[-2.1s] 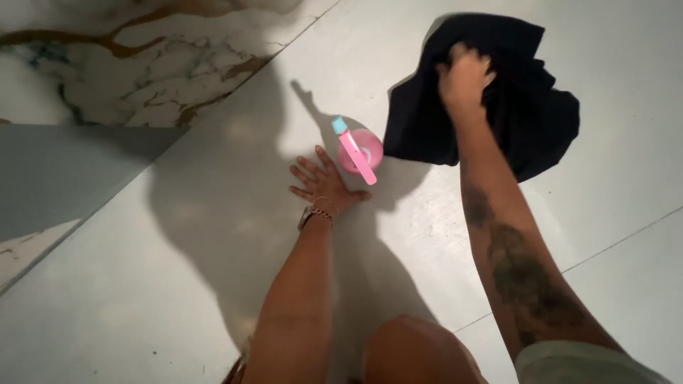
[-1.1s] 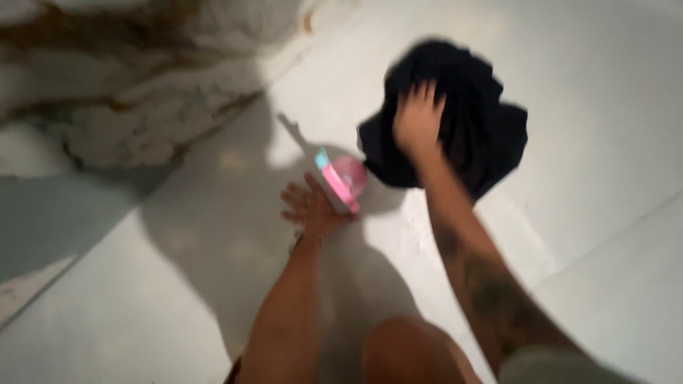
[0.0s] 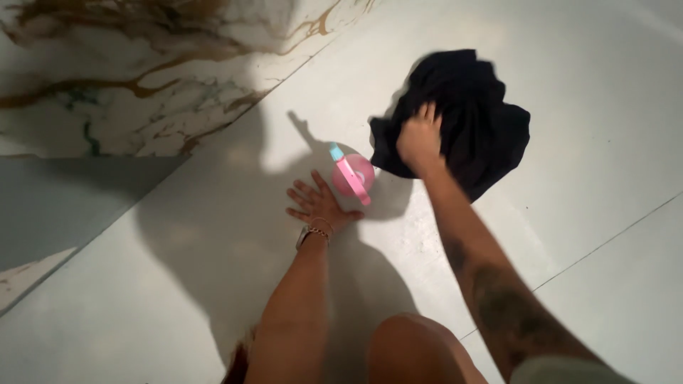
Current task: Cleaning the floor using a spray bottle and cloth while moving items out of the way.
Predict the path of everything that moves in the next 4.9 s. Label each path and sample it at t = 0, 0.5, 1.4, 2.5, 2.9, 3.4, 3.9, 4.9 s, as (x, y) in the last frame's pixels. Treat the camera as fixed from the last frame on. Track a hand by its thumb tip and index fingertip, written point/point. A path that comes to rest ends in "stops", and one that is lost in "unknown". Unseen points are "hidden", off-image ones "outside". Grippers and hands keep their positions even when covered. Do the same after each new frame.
black cloth: (454, 123) (451, 117) (456, 147) (488, 125) (467, 178) (465, 155) (460, 150) (462, 144)
left hand: (363, 216)/(311, 172) (363, 215)/(310, 173) (375, 216)/(330, 160) (376, 215)/(327, 163) (378, 217)/(329, 161) (378, 217)/(328, 165) (376, 212)/(327, 159) (384, 174)/(328, 123)
right hand: (404, 128)/(415, 110) (408, 105)/(418, 91) (401, 162)/(414, 146) (475, 143)/(477, 127) (425, 136)/(461, 118) (422, 99)/(462, 92) (417, 105)/(454, 87) (420, 91)/(454, 79)

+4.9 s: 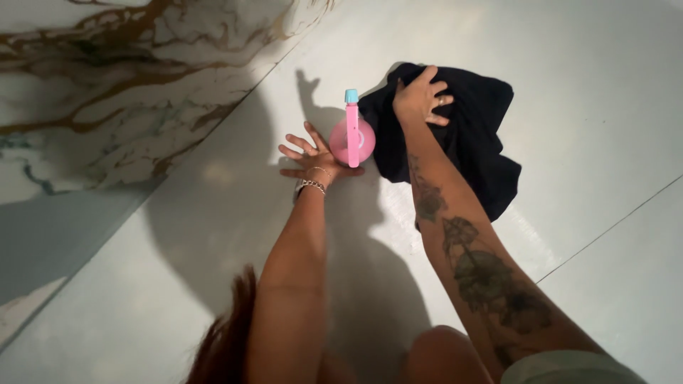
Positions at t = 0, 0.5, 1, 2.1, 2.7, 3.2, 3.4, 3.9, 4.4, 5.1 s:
black cloth: (446, 133) (448, 137) (447, 129) (447, 142) (449, 132) (445, 138) (461, 185) (465, 174) stops
left hand: (365, 173)/(302, 124) (363, 172)/(302, 121) (363, 173)/(304, 122) (360, 169)/(305, 124) (364, 168)/(306, 119) (361, 171)/(303, 122) (364, 177)/(305, 126) (411, 116)/(394, 79) (390, 115)/(389, 85) (384, 115)/(388, 86)
right hand: (397, 81)/(432, 66) (392, 107)/(442, 89) (404, 73)/(453, 66) (393, 109)/(434, 89) (399, 84)/(441, 70) (401, 105)/(427, 90) (421, 179)/(451, 159) (422, 176)/(455, 155) stops

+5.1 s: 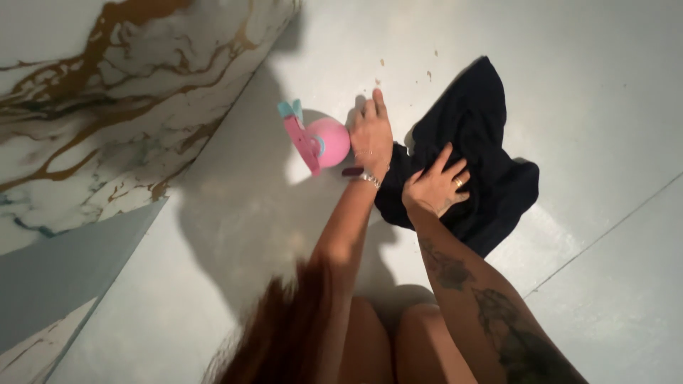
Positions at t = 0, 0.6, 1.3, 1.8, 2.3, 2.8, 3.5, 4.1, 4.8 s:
black cloth: (464, 162) (465, 161) (465, 159) (464, 159) (458, 160) (459, 163) (458, 160) (460, 158) (441, 22)
pink spray bottle with blue nozzle: (318, 142) (318, 142) (318, 142) (318, 142) (318, 142) (336, 175) (334, 176) (305, 126) (305, 126)
left hand: (373, 112)/(372, 81) (377, 100)/(374, 77) (386, 69)/(383, 70) (387, 62)/(385, 62) (343, 159)/(281, 156) (356, 145)/(358, 138) (355, 149)/(355, 148) (324, 140)/(261, 112) (328, 182)/(304, 165)
right hand: (419, 173)/(453, 142) (418, 172)/(452, 141) (416, 170)/(450, 140) (417, 167)/(451, 138) (418, 170)/(451, 141) (416, 170)/(451, 140) (416, 167)/(449, 139) (420, 168)/(454, 137) outside

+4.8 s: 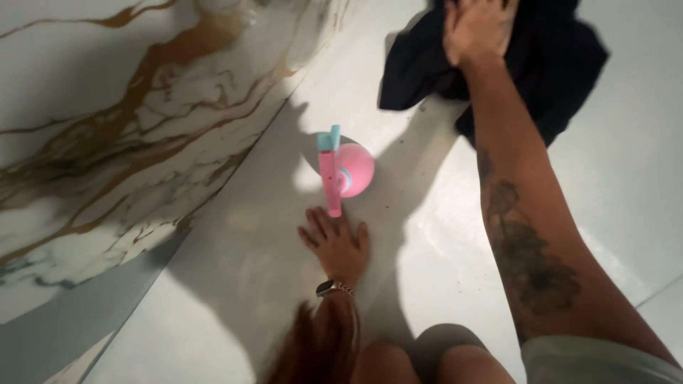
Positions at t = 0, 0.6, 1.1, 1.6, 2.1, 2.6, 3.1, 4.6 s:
black cloth: (499, 53) (460, 144) (495, 22) (474, 65) (496, 68) (495, 68) (495, 78) (489, 89)
right hand: (439, 20)/outside (418, 154)/(437, 109) (448, 1)/outside (454, 66)/(483, 32) (452, 90)/(467, 61) (410, 102)/(442, 60) (414, 107)/(446, 70) (412, 104)/(444, 68)

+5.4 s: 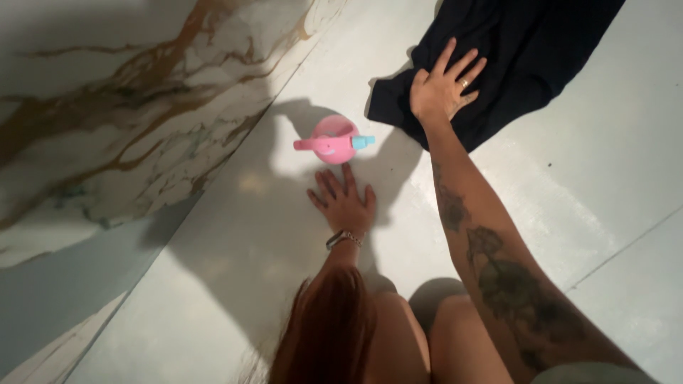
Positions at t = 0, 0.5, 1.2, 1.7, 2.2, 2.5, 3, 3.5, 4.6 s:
black cloth: (496, 59) (512, 33) (505, 43) (509, 43) (503, 78) (500, 71) (499, 51) (495, 70) outside
left hand: (368, 187)/(343, 163) (428, 158)/(408, 81) (423, 168)/(410, 84) (426, 167)/(410, 83) (416, 150)/(412, 96) (417, 107)/(422, 80) (428, 55)/(437, 18) (411, 100)/(399, 69) (447, 34)/outside
right hand: (426, 73)/(455, 38) (424, 70)/(452, 32) (424, 72)/(450, 35) (426, 75)/(451, 36) (435, 135)/(460, 113) (435, 107)/(452, 108) (444, 46)/(464, 50) (427, 103)/(477, 68) (454, 44)/(474, 4)

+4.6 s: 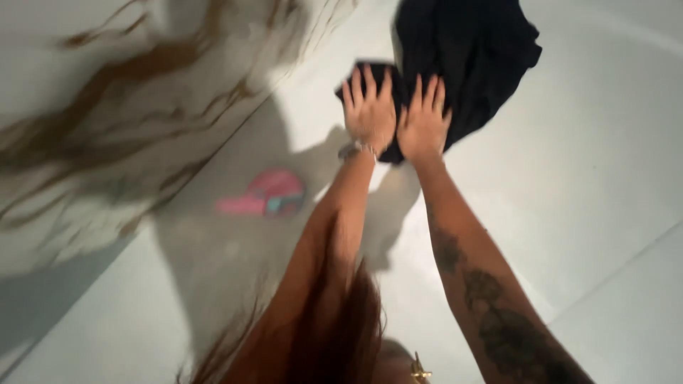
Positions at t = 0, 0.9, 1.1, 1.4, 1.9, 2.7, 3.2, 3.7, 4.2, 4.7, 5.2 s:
black cloth: (448, 64) (434, 205) (433, 203) (430, 209) (431, 205) (447, 209) (444, 110) (434, 34) (450, 36) (488, 61) (496, 92)
pink spray bottle with blue nozzle: (270, 196) (270, 177) (292, 179) (331, 145) (366, 205) (443, 261) (396, 96) (416, 63) stops
left hand: (395, 105)/(387, 75) (312, 184)/(236, 162) (334, 194)/(271, 157) (344, 150)/(317, 137) (383, 189)/(374, 143) (471, 233)/(464, 203) (394, 93)/(369, 64) (406, 96)/(389, 68) (428, 92)/(403, 58) (432, 80)/(406, 47) (399, 102)/(387, 74)
right hand: (402, 114)/(420, 82) (376, 253)/(411, 212) (377, 251)/(410, 210) (374, 254)/(407, 213) (374, 253)/(407, 213) (372, 242)/(404, 209) (407, 102)/(435, 81) (414, 21)/(432, 8) (428, 57)/(449, 47) (485, 53)/(506, 53) (468, 106)/(494, 100)

